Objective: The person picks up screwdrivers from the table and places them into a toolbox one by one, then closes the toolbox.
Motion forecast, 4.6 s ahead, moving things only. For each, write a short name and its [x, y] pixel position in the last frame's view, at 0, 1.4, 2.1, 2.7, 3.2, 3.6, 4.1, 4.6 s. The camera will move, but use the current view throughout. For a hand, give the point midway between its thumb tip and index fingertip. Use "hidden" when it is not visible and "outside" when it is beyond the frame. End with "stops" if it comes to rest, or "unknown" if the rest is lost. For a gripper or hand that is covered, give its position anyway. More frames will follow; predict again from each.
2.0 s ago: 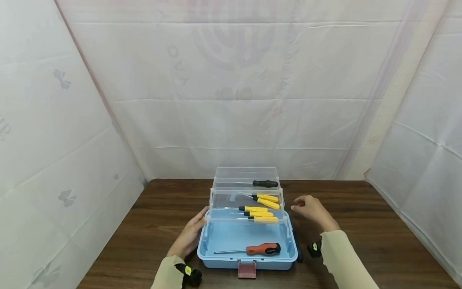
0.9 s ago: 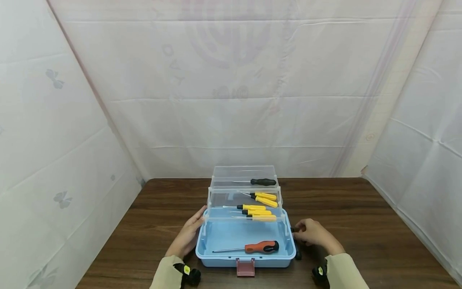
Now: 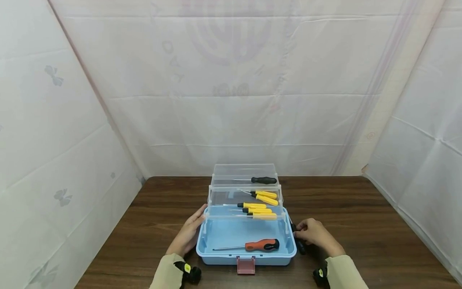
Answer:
black-handled screwdriver: [295, 233] [294, 229] [296, 227] [297, 224] [298, 221] [299, 216] [299, 211] [299, 203]
right hand: [292, 234] [292, 233] [294, 232] [294, 229] [295, 226] [295, 221] [295, 216] [295, 208]

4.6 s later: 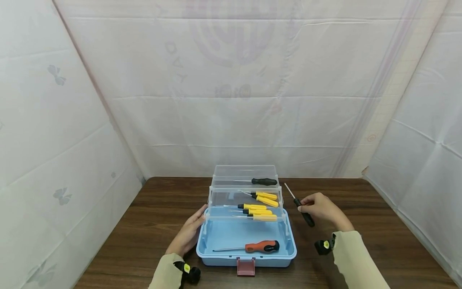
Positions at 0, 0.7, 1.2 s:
black-handled screwdriver: [299, 205] [294, 192] [283, 182]
right hand: [296, 209] [290, 196] [280, 185]

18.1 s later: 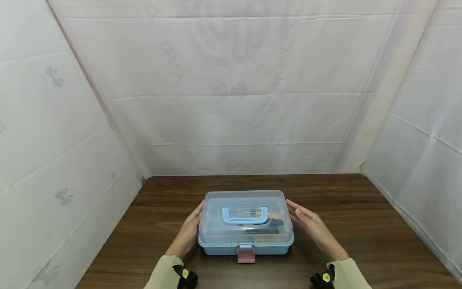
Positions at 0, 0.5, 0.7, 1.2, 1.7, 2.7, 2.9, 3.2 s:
right hand: [286, 206] [292, 205] [286, 219] [266, 247] [257, 256] [249, 264] [248, 270] [249, 272]

